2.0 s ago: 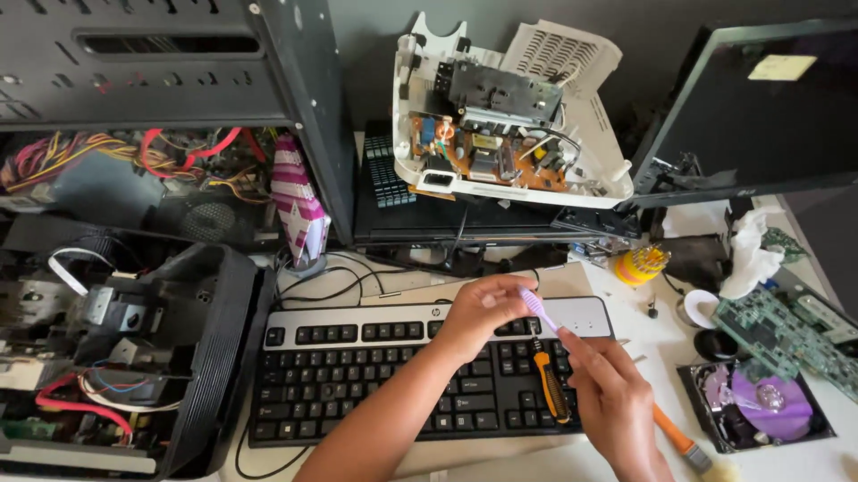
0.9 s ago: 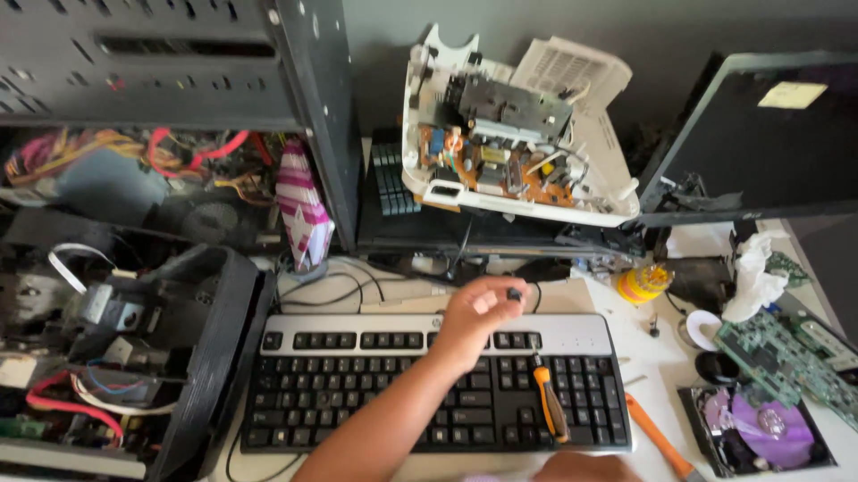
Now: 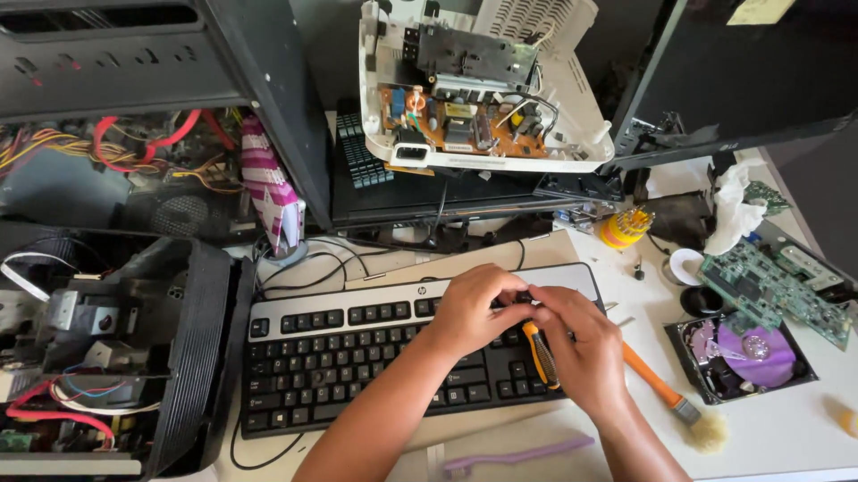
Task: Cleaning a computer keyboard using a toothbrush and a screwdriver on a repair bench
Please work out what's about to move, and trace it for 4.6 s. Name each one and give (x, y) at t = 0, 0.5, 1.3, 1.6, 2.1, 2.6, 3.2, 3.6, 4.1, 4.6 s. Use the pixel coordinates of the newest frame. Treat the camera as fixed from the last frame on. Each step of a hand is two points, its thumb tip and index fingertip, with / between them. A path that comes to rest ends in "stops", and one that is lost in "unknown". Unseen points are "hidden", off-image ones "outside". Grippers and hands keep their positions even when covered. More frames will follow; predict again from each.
orange and black screwdriver: (538, 348) (538, 348) (538, 348) (538, 348) (538, 348) (538, 348) (549, 342) (627, 345) (610, 324) (626, 326)
black keycap: (524, 296) (538, 299) (563, 303) (596, 311) (586, 311) (595, 314) hidden hidden hidden hidden
left hand: (538, 308)/(525, 288) (544, 306)/(532, 296) (547, 306)/(556, 292) (541, 303)/(552, 278) (547, 302)/(553, 273) (539, 300)/(544, 268) (511, 279)/(526, 253) (561, 361)/(581, 305) (555, 369)/(569, 301) (555, 364)/(571, 309)
right hand: (543, 311)/(533, 291) (551, 317)/(555, 280) (562, 310)/(570, 290) (602, 317)/(596, 305) (598, 312)/(588, 317) (593, 304)/(594, 309) (561, 370)/(555, 325) (622, 344)/(622, 338) (599, 324)/(607, 330) (608, 331)/(599, 312)

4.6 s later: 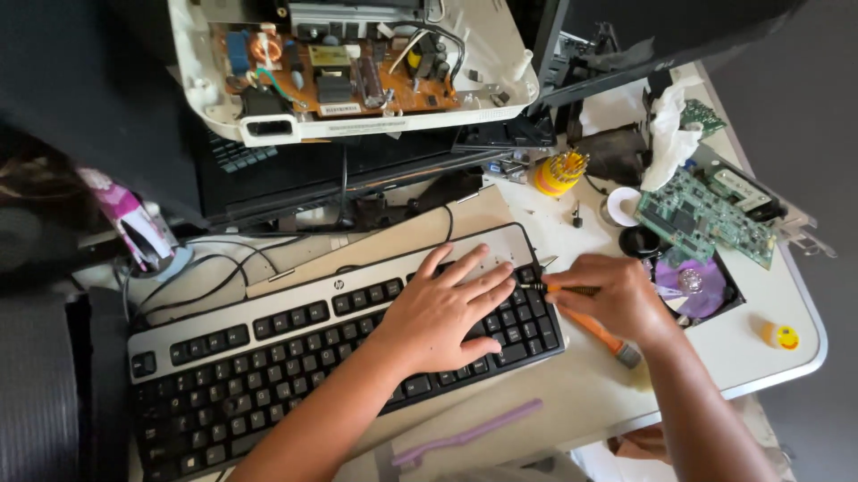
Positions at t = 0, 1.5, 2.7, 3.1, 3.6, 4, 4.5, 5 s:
purple toothbrush: (469, 434) (469, 434) (581, 292) (583, 329) (514, 313) (529, 299) (466, 455) (472, 450)
orange and black screwdriver: (570, 289) (476, 316) (488, 348) stops
black keycap: hidden (447, 237) (429, 262) (425, 254) (442, 273) (441, 270) (442, 274) (476, 318)
left hand: (498, 346)/(511, 282) (451, 247)/(457, 229) (436, 279)/(434, 254) (435, 272)/(426, 244) (445, 296)/(440, 268) (448, 289)/(440, 251) (449, 280)/(450, 247) (476, 323)/(474, 274)
right hand: (552, 297)/(541, 279) (475, 346)/(476, 312) (601, 329)/(596, 297) (623, 362)/(594, 329) (540, 347)/(523, 325) (556, 336)/(538, 310) (516, 447)/(498, 435) (480, 336)/(479, 306)

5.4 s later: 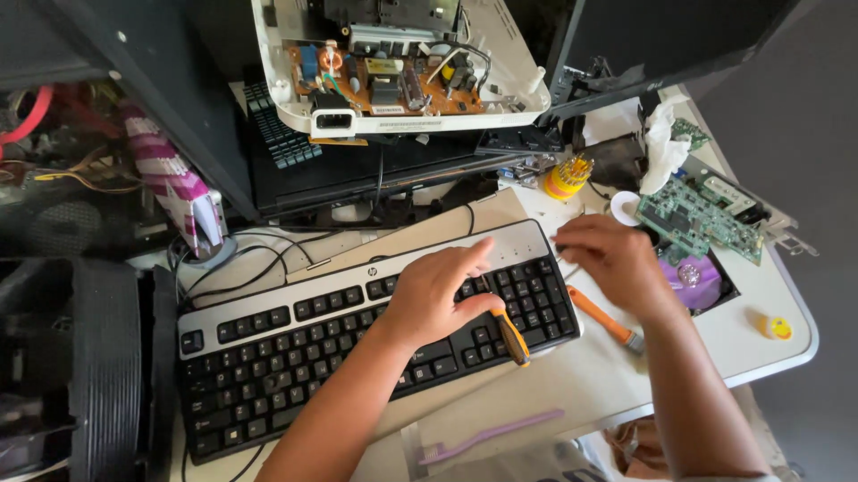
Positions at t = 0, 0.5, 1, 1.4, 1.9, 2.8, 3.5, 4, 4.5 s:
orange and black screwdriver: (507, 329) (507, 329) (507, 329) (507, 329) (507, 329) (547, 314) (557, 271) (571, 268) (603, 286)
black keycap: (555, 245) (530, 268) (535, 267) hidden hidden hidden hidden hidden hidden
left hand: (505, 299)/(493, 237) (490, 278)/(479, 227) (481, 267)/(471, 222) (480, 268)/(472, 223) (483, 271)/(476, 224) (500, 299)/(505, 282) (507, 322)/(513, 279) (506, 327)/(513, 274) (513, 327)/(520, 277)
right hand: (560, 252)/(554, 240) (537, 264)/(530, 268) (546, 262)/(532, 268) (542, 273)/(532, 276) (535, 285)/(535, 260) (564, 327)/(540, 298) (541, 286)/(546, 281) (544, 291)/(547, 281) (558, 298)/(559, 295)

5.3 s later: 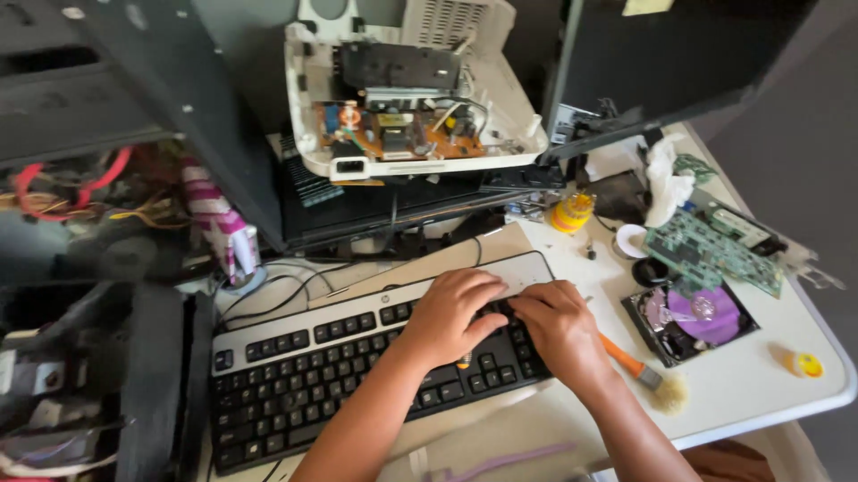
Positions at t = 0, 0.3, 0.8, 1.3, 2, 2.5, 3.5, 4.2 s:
purple toothbrush: (504, 459) (504, 459) (502, 441) (500, 424) (513, 309) (506, 303) (508, 307) (521, 289)
black keycap: (511, 309) (500, 311) (471, 282) (467, 276) hidden hidden (461, 279) (460, 275)
left hand: (508, 319)/(508, 288) (507, 328)/(509, 301) (482, 288)/(477, 275) (477, 283)/(473, 268) (467, 292)/(470, 266) (464, 291)/(466, 270) (467, 292)/(473, 274) (455, 275)/(479, 284)
right hand: (520, 310)/(510, 299) (508, 314)/(517, 304) (530, 431)/(512, 425) (541, 424)/(536, 403) (542, 329)/(519, 301) (531, 332)/(514, 300) (536, 337)/(520, 304) (544, 327)/(531, 296)

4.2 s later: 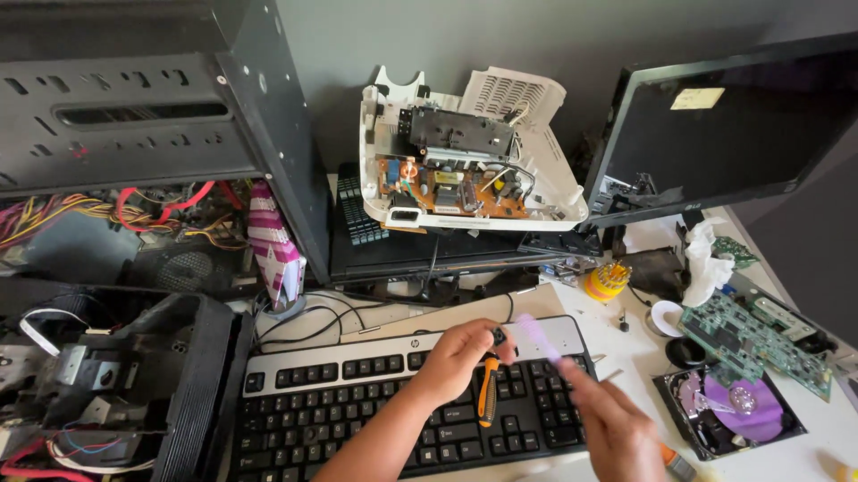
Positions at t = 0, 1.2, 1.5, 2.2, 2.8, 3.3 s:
purple toothbrush: (556, 359) hidden hidden outside stops
black keycap: (497, 336) (509, 341) (506, 340) (525, 365) (597, 379) (601, 393)
left hand: (493, 335)/(515, 348) (507, 343)/(520, 346) (514, 352)/(512, 336) (519, 365)/(533, 356) stops

